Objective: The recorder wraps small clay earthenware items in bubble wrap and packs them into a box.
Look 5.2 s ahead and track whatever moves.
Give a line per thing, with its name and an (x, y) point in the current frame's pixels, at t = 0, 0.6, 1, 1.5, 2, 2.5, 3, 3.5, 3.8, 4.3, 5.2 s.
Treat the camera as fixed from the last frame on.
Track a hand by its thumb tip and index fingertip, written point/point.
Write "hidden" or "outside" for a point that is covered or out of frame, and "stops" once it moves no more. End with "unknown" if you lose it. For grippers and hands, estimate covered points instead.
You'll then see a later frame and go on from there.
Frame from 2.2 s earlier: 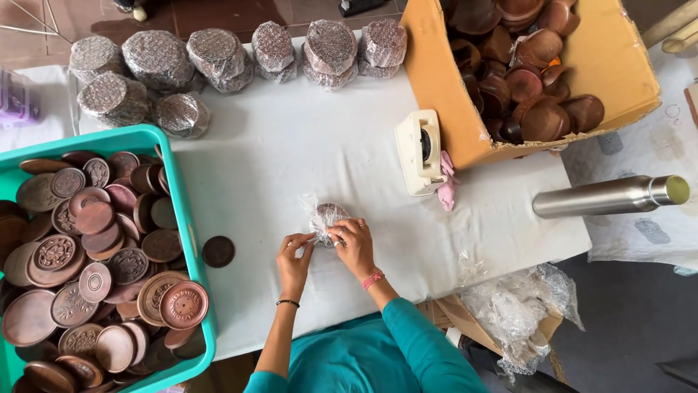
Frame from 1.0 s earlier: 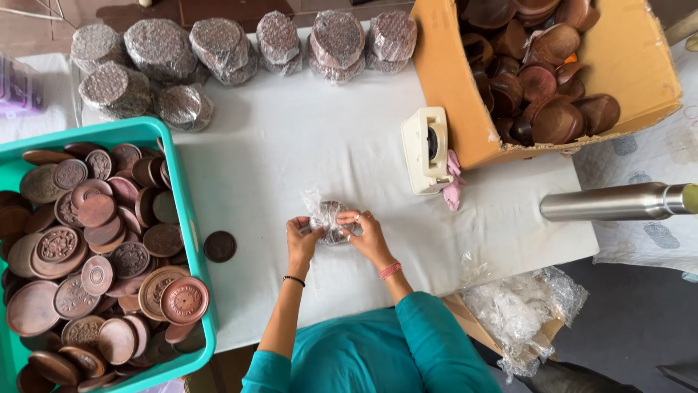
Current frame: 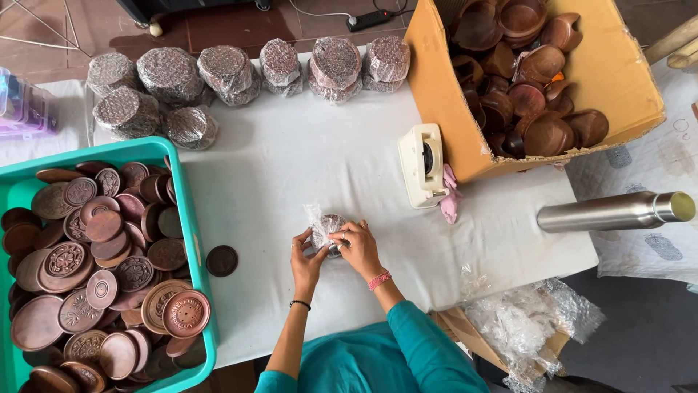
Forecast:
left hand: (328, 246)/(311, 232) (324, 247)/(321, 243) (323, 248)/(322, 242) (323, 248)/(322, 243) (319, 245)/(316, 241) (319, 244)/(313, 244) (324, 244)/(307, 231) (327, 244)/(309, 233) (327, 243)/(309, 232) (326, 240)/(312, 230) (322, 247)/(319, 235)
right hand: (340, 242)/(330, 236) (336, 241)/(330, 234) (341, 242)/(331, 237) (336, 241)/(329, 234) (331, 243)/(326, 239) (332, 241)/(328, 236) (332, 243)/(340, 226) (316, 228)/(314, 213) (320, 221)/(315, 209) (331, 236)/(322, 229) (339, 267)/(331, 239)

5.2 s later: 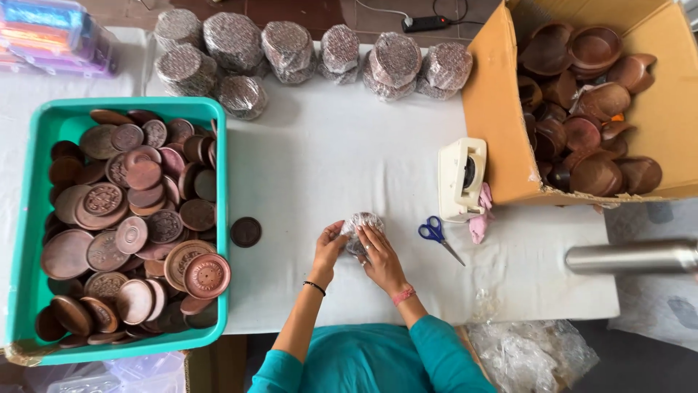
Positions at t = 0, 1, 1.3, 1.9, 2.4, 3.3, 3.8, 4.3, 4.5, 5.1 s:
small round clay item in bubble wrap: (362, 233) (361, 237) (361, 237) (361, 238) (360, 240) (356, 242) (358, 242) (358, 237) (356, 226) (353, 222)
left hand: (345, 234)/(343, 223) (357, 235)/(348, 224) (353, 240)/(345, 216) (351, 240)/(349, 217) (355, 240)/(351, 220) (356, 241)/(353, 223) (355, 240)/(355, 221) (353, 237)/(356, 218) (350, 226)/(349, 209) (353, 220)/(348, 203)
right hand: (360, 256)/(358, 227) (361, 262)/(363, 228) (360, 257)/(359, 231) (362, 246)/(359, 239) (370, 256)/(375, 246) (368, 242)/(364, 234) (370, 249)/(364, 237) (368, 241)/(361, 228) (365, 227)/(358, 219) (361, 228)/(365, 217)

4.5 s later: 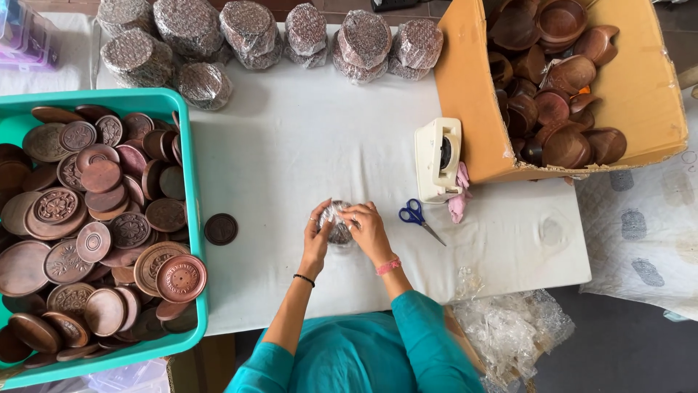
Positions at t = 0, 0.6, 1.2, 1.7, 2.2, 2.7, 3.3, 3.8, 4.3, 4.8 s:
blue-handled scissors: (419, 219) (419, 219) (419, 219) (442, 237) (456, 244) stops
piece of clear tape: hidden hidden hidden hidden hidden (450, 191) (450, 196) (348, 215) (337, 213) (339, 215)
right hand: (347, 222)/(340, 215) (343, 223)/(347, 212) (358, 228)/(363, 213) (427, 239)/(432, 221) (454, 182)/(452, 181) (463, 193)/(460, 191) (446, 206)/(445, 209) (354, 217)/(351, 217) (342, 210)/(342, 218) (340, 220)/(356, 240)

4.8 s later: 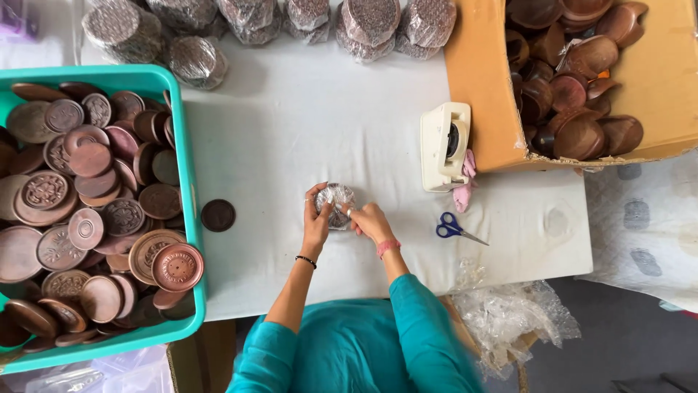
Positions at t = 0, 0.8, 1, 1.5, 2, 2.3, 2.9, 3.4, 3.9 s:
small round clay item in bubble wrap: (336, 206) (336, 210) (338, 210) (338, 208) (351, 207) (343, 205) (343, 213) (345, 213) (273, 116)
left hand: (328, 204)/(324, 186) (324, 204)/(324, 187) (327, 209)/(325, 188) (330, 207)/(326, 186) (326, 205)/(318, 189) (329, 207)/(329, 194) (335, 215)/(325, 194) (327, 219)/(326, 208) (256, 131)/(262, 130)
right hand: (340, 209)/(355, 229) (362, 219)/(374, 201) (365, 216)/(374, 197) (344, 232)/(352, 198) (365, 215)/(359, 197) (364, 213)/(352, 196) (364, 216)/(357, 199) (367, 211)/(358, 199) (386, 216)/(372, 213)

